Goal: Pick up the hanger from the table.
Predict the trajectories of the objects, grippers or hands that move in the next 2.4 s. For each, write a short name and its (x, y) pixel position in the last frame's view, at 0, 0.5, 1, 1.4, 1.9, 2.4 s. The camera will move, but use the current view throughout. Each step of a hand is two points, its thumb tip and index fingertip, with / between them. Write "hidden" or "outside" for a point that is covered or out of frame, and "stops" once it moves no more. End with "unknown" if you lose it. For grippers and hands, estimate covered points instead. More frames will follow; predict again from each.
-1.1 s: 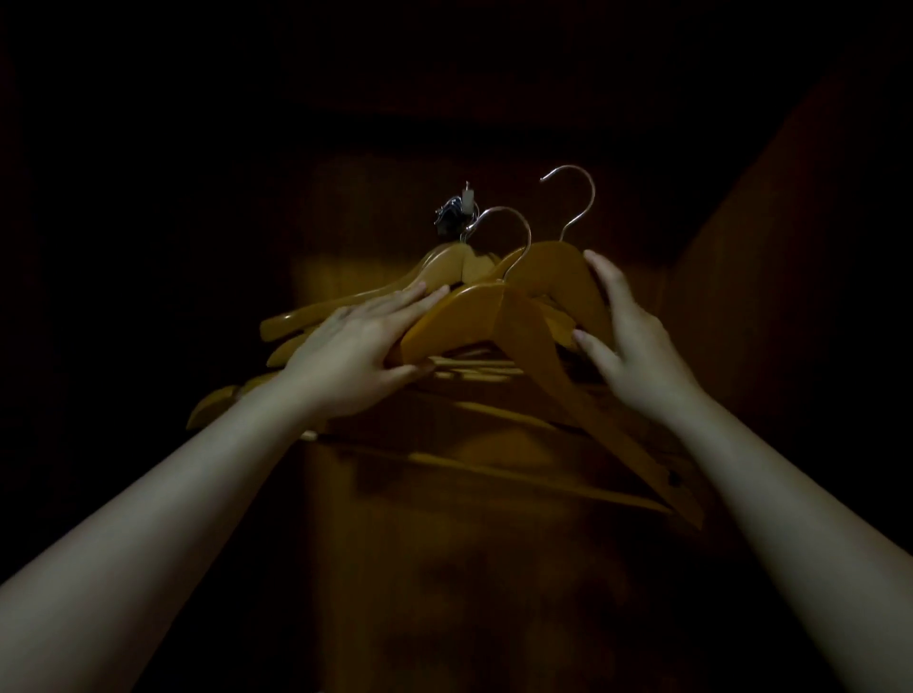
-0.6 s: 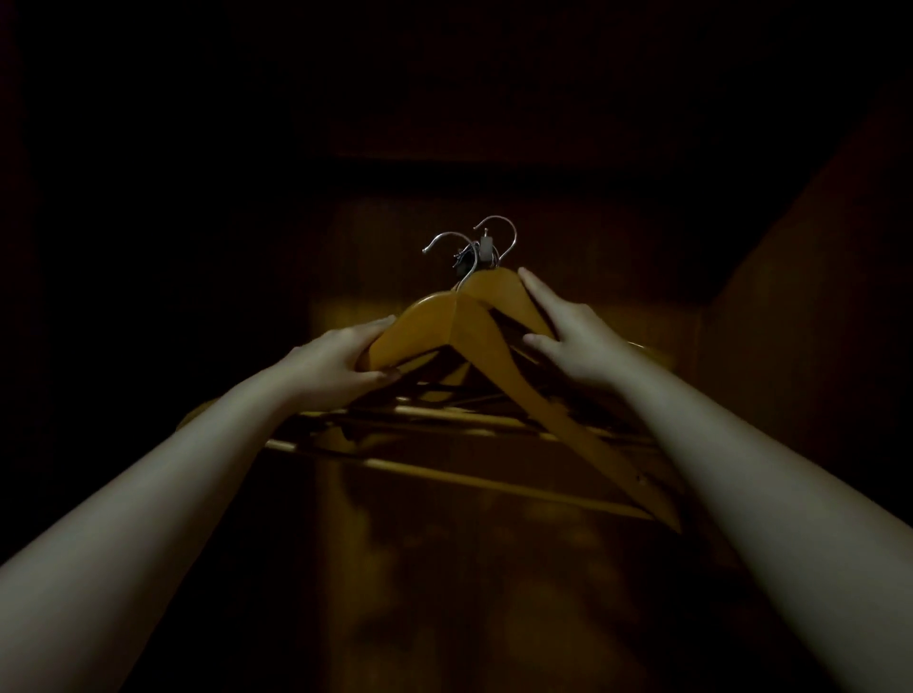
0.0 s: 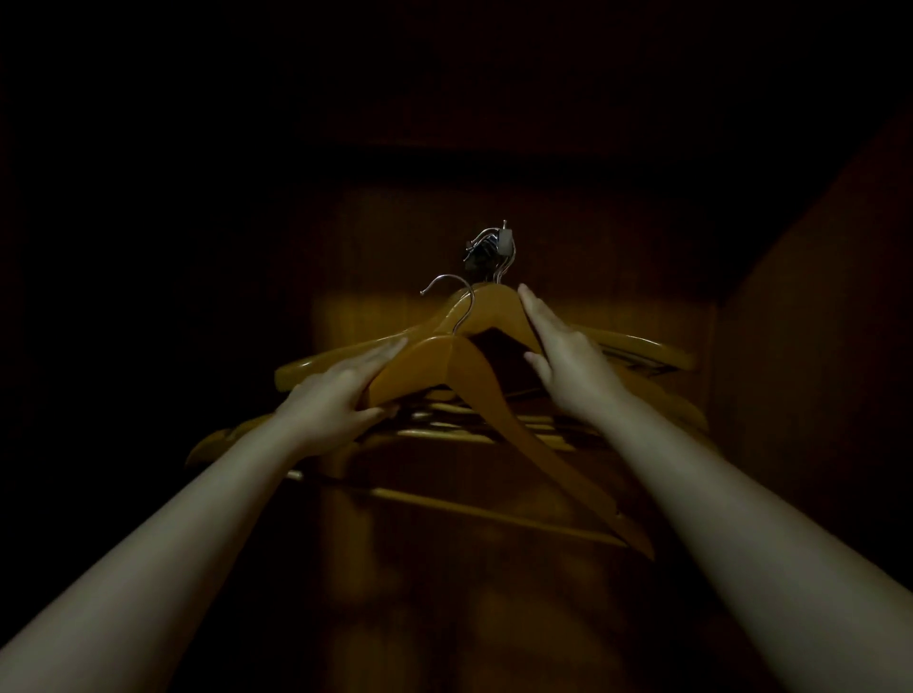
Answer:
wooden hanger with metal hook: (449, 367) (453, 395) (499, 371) (518, 276) (511, 290) (507, 311)
left hand: (390, 407)/(402, 332) (395, 426)/(399, 343) (435, 419)/(440, 328) (467, 321)/(475, 263) (464, 337)/(463, 290) (455, 352)/(452, 302)
right hand: (524, 355)/(524, 278) (545, 352)/(551, 293) (507, 424)/(523, 308) (537, 312)/(547, 225) (532, 322)/(532, 238) (526, 340)/(534, 263)

